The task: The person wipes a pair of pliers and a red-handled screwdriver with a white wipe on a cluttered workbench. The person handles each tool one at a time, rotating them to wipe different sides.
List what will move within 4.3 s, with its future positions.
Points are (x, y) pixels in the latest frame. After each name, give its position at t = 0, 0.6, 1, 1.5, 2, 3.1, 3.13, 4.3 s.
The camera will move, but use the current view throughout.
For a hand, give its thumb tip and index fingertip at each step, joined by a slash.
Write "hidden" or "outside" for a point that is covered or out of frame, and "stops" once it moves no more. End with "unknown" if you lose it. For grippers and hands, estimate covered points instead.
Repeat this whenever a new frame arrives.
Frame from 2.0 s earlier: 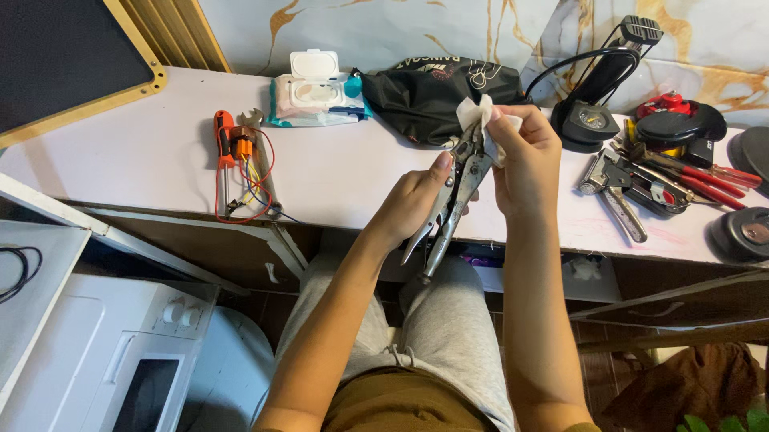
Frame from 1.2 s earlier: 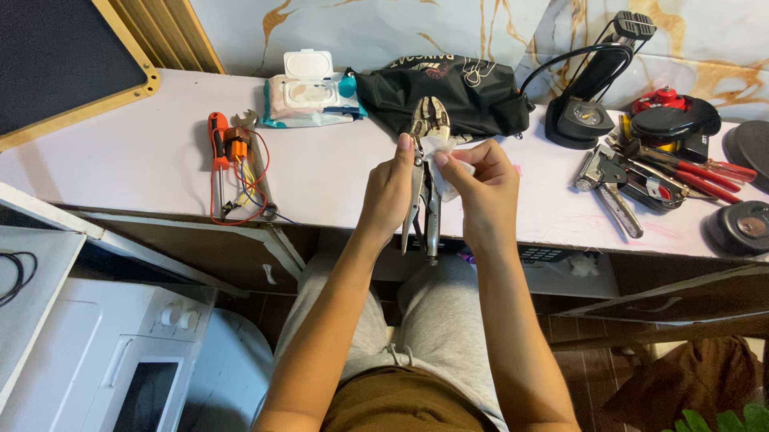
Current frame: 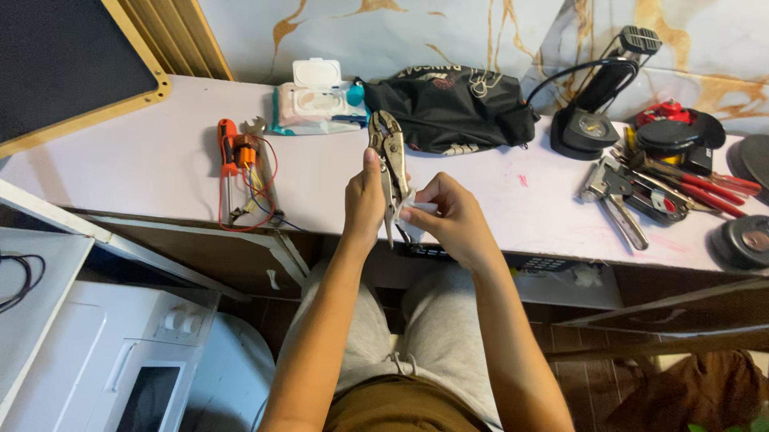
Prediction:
metal locking pliers: (392, 174) (323, 164) (286, 150) (260, 142) (260, 142) (251, 147) (251, 147) (271, 142)
white wipe: (410, 206) (342, 196) (304, 173) (276, 165) (273, 162) (264, 160) (264, 160) (460, 161)
left hand: (367, 151)/(405, 174) (302, 144)/(337, 156) (271, 131)/(289, 163) (256, 133)/(252, 138) (256, 137)/(248, 135) (246, 138)/(230, 135) (246, 139)/(230, 136) (455, 153)/(456, 150)
right hand: (406, 213)/(421, 204) (339, 190)/(356, 189) (302, 173)/(316, 172) (278, 166)/(292, 166) (271, 165)/(286, 166) (262, 161)/(277, 160) (263, 161)/(278, 160) (462, 157)/(464, 153)

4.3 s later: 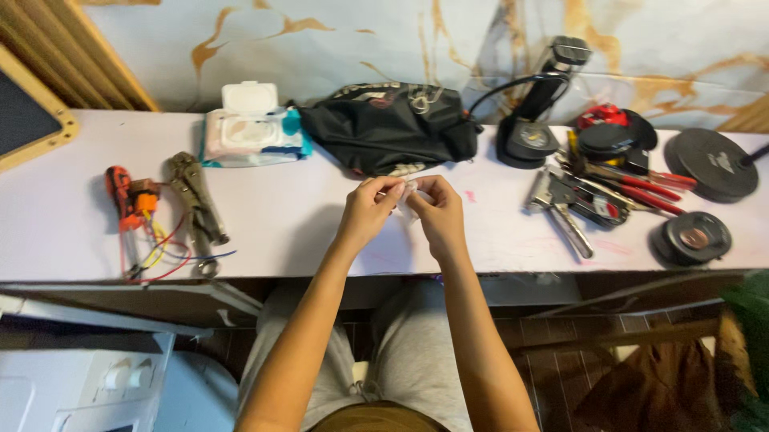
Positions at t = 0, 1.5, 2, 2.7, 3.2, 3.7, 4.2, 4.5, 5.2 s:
white wipe: (407, 194) (689, 174) (728, 169) (742, 159) (744, 152) (747, 149) (750, 150) (767, 154) outside
red-handled screwdriver: (651, 176) (651, 176) (651, 176) (651, 176) (646, 181) (642, 180) (653, 179) (665, 181) (696, 173)
left hand: (401, 188)/(402, 182) (676, 161)/(674, 154) (728, 148)/(732, 141) (718, 150)/(729, 146) (710, 155)/(718, 149) (702, 147)/(704, 146) (722, 149)/(724, 143) (736, 154)/(745, 143) outside
right hand: (408, 190)/(411, 185) (703, 168)/(703, 165) (736, 163)/(737, 161) (751, 150)/(749, 150) (752, 147)/(751, 147) (755, 142)/(755, 142) (760, 143)/(760, 145) outside outside

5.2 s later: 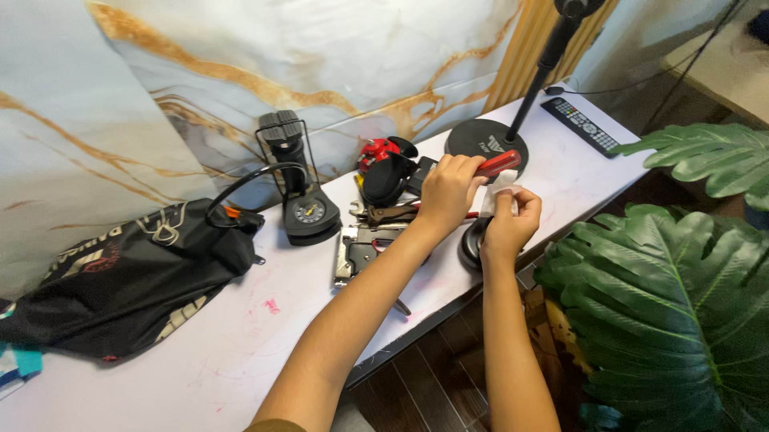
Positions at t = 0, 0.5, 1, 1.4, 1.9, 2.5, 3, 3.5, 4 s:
white wipe: (500, 190) (434, 211) (253, 351) (180, 400) (138, 415) (120, 417) (94, 427) outside outside
red-handled screwdriver: (476, 173) (428, 174) (260, 304) (191, 353) (154, 375) (142, 385) (124, 391) stops
left hand: (485, 182)/(482, 161) (431, 182)/(422, 161) (226, 319)/(221, 298) (140, 370)/(146, 350) (93, 391)/(113, 363) (82, 407)/(97, 377) (67, 416)/(87, 394) (60, 421)/(83, 400) (67, 416)/(92, 398)
right hand: (507, 189)/(512, 190) (429, 205)/(428, 201) (251, 334)/(256, 329) (176, 378)/(180, 377) (131, 398)/(137, 398) (118, 404)/(119, 403) (93, 415)/(94, 419) (82, 431)/outside (88, 421)/(95, 425)

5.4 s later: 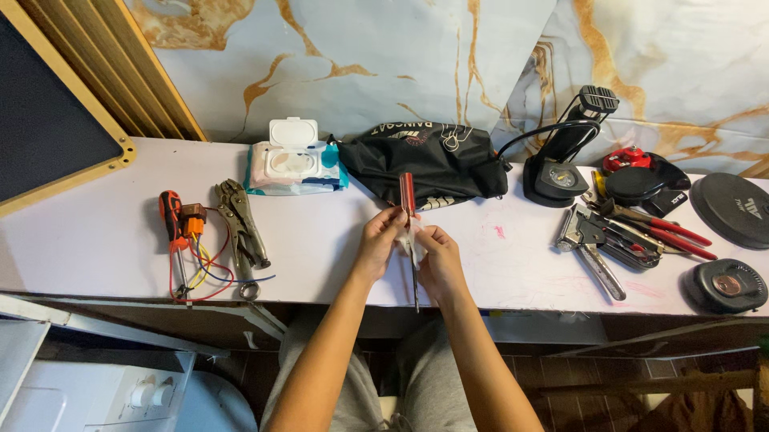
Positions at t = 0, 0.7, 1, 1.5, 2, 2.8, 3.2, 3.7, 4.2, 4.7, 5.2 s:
white wipe: (410, 239) (413, 237) (418, 233) (412, 235) (410, 236) (432, 208) (419, 217) (424, 189) (422, 204) (426, 188) (422, 204)
right hand: (419, 227)/(418, 234) (422, 223)/(417, 227) (424, 220)/(422, 227) (418, 225)/(418, 229) (416, 225)/(416, 229) (434, 196)/(440, 201) (415, 208)/(422, 207) (423, 178)/(431, 182) (420, 195)/(429, 196) (424, 179)/(433, 182) (420, 195)/(429, 197)

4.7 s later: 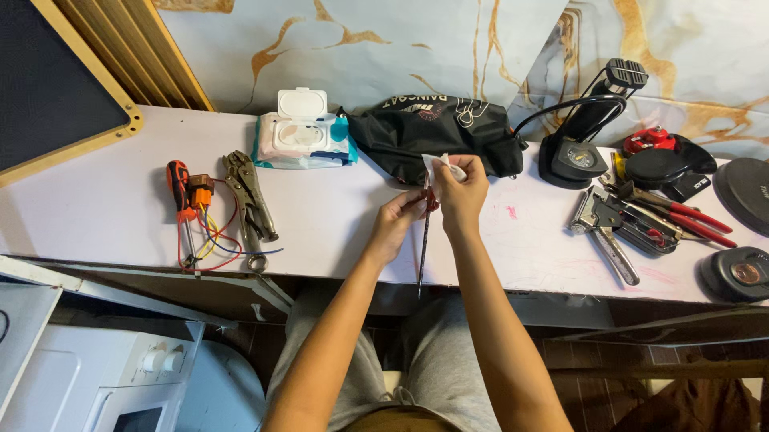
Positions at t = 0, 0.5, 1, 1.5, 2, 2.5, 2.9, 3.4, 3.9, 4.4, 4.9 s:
white wipe: (440, 170) (435, 187) (440, 171) (438, 181) (450, 164) (440, 187) (445, 171) (438, 190) (437, 198) (440, 183) (434, 196)
right hand: (438, 160)/(447, 164) (434, 177)/(443, 180) (439, 161)/(448, 166) (436, 171)/(445, 174) (449, 152)/(457, 157) (439, 176)/(448, 177) (446, 158)/(456, 162) (436, 179)/(445, 181) (436, 186)/(445, 189) (439, 173)/(448, 177) (432, 186)/(441, 189)

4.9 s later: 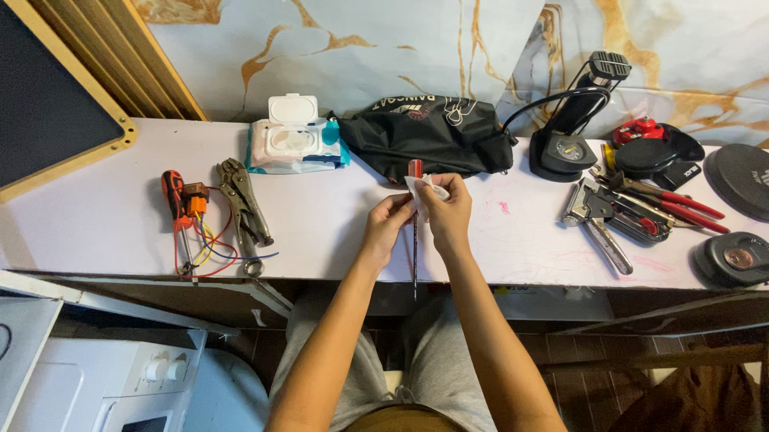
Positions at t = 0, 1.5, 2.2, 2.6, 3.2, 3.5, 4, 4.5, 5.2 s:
white wipe: (423, 192) (425, 188) (424, 197) (421, 192) (427, 171) (421, 186) (422, 179) (420, 185) (425, 172)
right hand: (420, 182)/(429, 184) (423, 180)/(432, 183) (423, 193)/(429, 186) (420, 188)/(425, 182) (425, 164)/(430, 163) (418, 180)/(424, 179) (419, 172)/(425, 171) (418, 181)/(424, 179) (421, 164)/(428, 163)

